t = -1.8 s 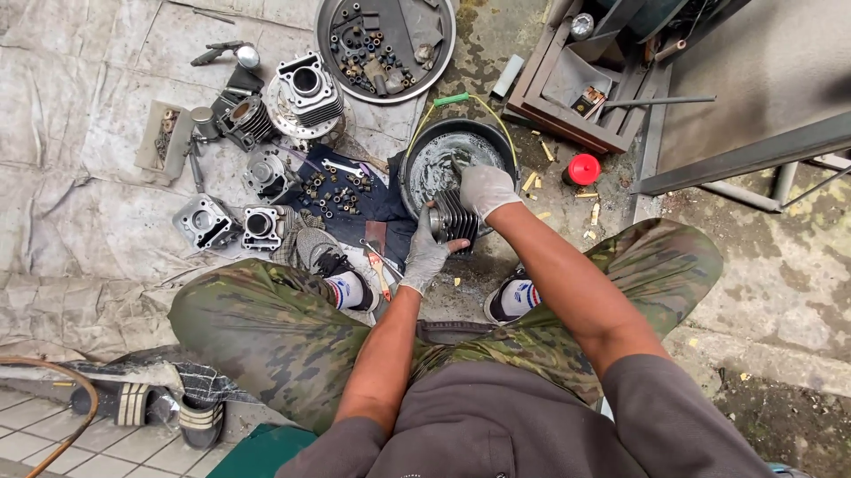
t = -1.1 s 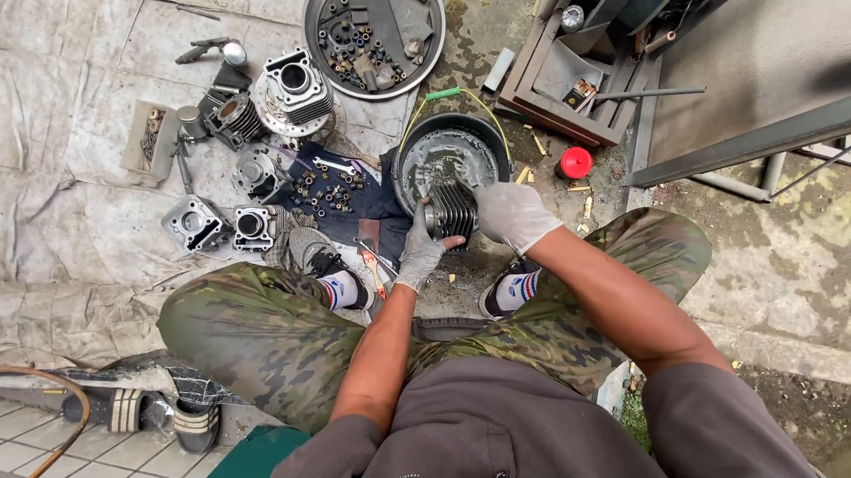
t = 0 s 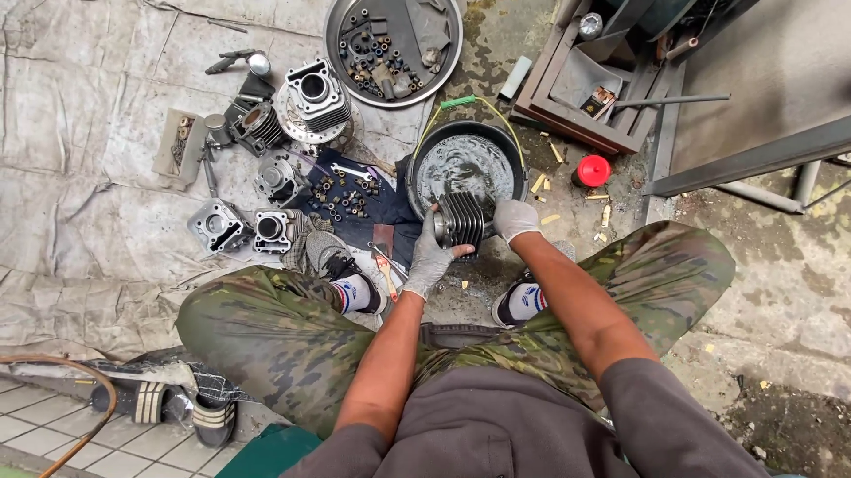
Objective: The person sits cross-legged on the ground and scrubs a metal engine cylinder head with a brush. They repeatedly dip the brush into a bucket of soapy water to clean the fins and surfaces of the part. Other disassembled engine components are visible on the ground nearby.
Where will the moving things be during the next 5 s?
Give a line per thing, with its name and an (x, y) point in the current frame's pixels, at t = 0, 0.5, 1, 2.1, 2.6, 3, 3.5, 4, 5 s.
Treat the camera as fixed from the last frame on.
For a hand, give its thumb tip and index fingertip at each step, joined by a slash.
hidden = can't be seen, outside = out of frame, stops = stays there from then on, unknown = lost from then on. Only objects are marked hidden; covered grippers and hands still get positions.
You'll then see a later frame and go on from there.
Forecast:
scrubbing brush: (488, 226) (486, 178) (462, 176) (473, 207) (465, 200) (470, 208) (476, 166) (470, 178) (454, 206)
right hand: (502, 210)/(502, 214) (502, 202)/(498, 187) (477, 215)/(471, 201) (494, 251)/(488, 229) (487, 245)/(479, 236) (492, 259)/(484, 231) (489, 189)/(489, 181) (496, 214)/(496, 212) (481, 259)/(473, 235)

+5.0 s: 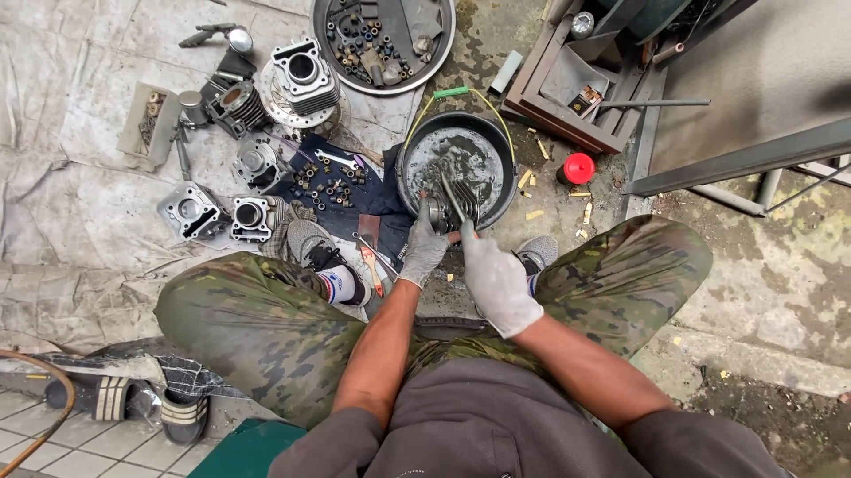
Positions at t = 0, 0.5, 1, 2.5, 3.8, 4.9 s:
scrubbing brush: (452, 198) (455, 181) (448, 184) hidden (459, 183) (478, 198)
right hand: (478, 252)/(470, 227) (470, 211)/(468, 197) (465, 205)/(461, 203) (484, 207)/(485, 211) (468, 217)/(469, 211) (500, 247)/(492, 217)

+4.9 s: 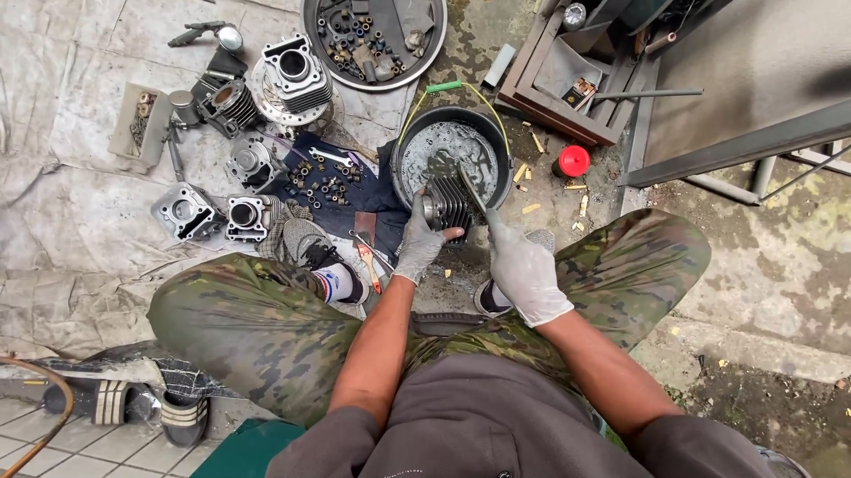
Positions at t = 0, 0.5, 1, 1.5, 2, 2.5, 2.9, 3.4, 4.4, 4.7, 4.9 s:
scrubbing brush: (472, 193) (469, 178) (480, 170) (470, 186) (478, 203) (494, 204) (478, 203) (478, 215) (462, 202) (450, 170) (478, 208)
right hand: (495, 241)/(487, 212) (481, 236)/(477, 202) (487, 224)/(487, 194) (486, 241)/(485, 209) (498, 262)/(494, 222) (513, 250)/(510, 224) (495, 256)/(493, 227) (500, 263)/(497, 233) (483, 244)/(480, 232) (461, 204)/(459, 200) (499, 239)/(493, 223)

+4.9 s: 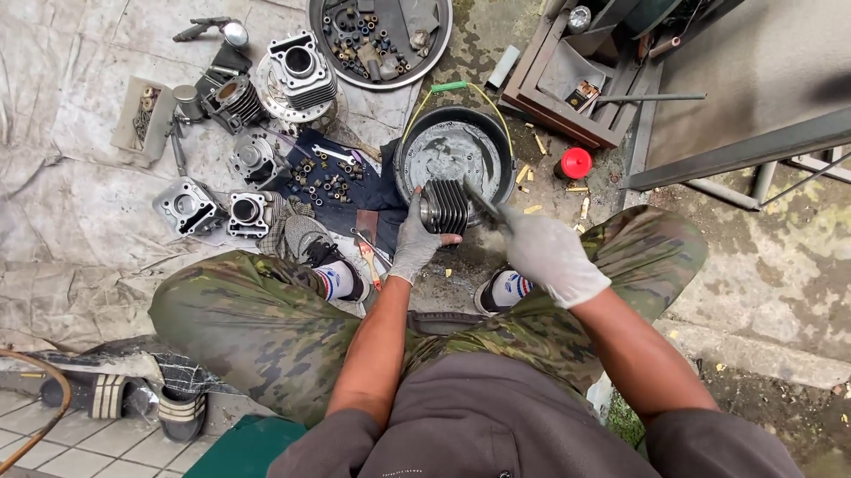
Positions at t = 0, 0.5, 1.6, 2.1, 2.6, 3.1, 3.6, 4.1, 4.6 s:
scrubbing brush: (483, 204) (460, 191) (457, 197) (451, 194) (444, 190) (440, 174) (453, 196) (439, 198) (438, 185)
right hand: (504, 236)/(497, 220) (478, 234)/(473, 222) (478, 245)/(473, 229) (471, 241)/(466, 220) (453, 239)/(454, 216) (445, 235)/(453, 207) (476, 239)/(472, 222) (463, 244)/(462, 225) (452, 240)/(459, 224)

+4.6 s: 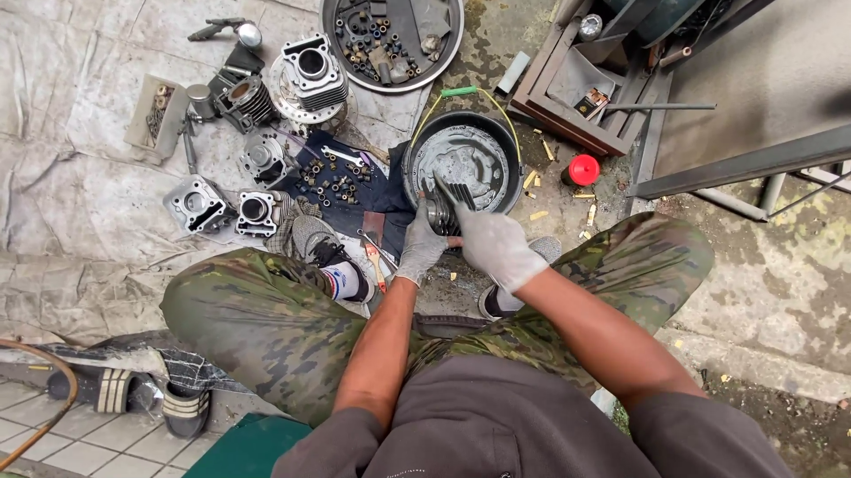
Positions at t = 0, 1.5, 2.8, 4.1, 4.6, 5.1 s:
dark finned engine cylinder: (447, 211) (449, 206) (432, 236) (421, 221) (448, 218) (455, 223)
scrubbing brush: (445, 191) (485, 172) (451, 182) (476, 205) (473, 178) (469, 196)
left hand: (464, 241)/(422, 194) (469, 235)/(422, 187) (434, 212)/(399, 210) (448, 234)/(400, 203) (471, 242)/(425, 195) (475, 248)/(434, 198)
right hand: (458, 246)/(465, 230) (506, 209)/(502, 188) (455, 216)/(461, 205) (482, 207)/(484, 209) (494, 200)/(489, 188) (484, 228)/(483, 217)

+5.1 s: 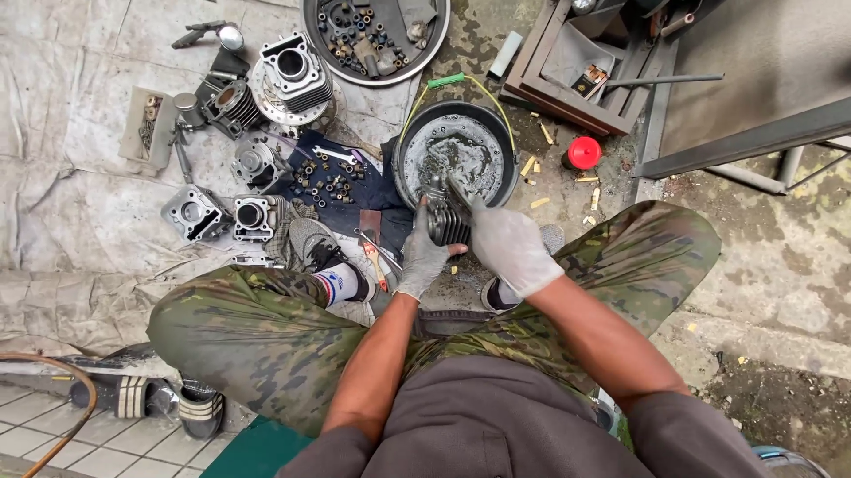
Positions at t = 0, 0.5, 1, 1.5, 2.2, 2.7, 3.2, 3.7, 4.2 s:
dark finned engine cylinder: (448, 222) (457, 221) (449, 216) (440, 216) (431, 212) (435, 211) (438, 211) (450, 215) (456, 216)
scrubbing brush: (459, 195) (481, 217) (465, 183) (469, 189) (472, 189) (465, 192) (456, 196) (457, 178) (474, 201)
left hand: (469, 247)/(425, 196) (473, 249)/(435, 195) (468, 240)/(425, 191) (464, 229)/(418, 192) (454, 226)/(408, 191) (457, 222)/(411, 191) (462, 221)/(415, 190) (471, 235)/(429, 193) (474, 245)/(441, 198)
right hand: (475, 228)/(476, 215) (492, 247)/(497, 246) (480, 220)/(480, 195) (482, 226)/(483, 206) (485, 204)/(483, 200) (491, 225)/(487, 203) (488, 253)/(477, 218) (473, 215)/(475, 209) (485, 236)/(487, 211)

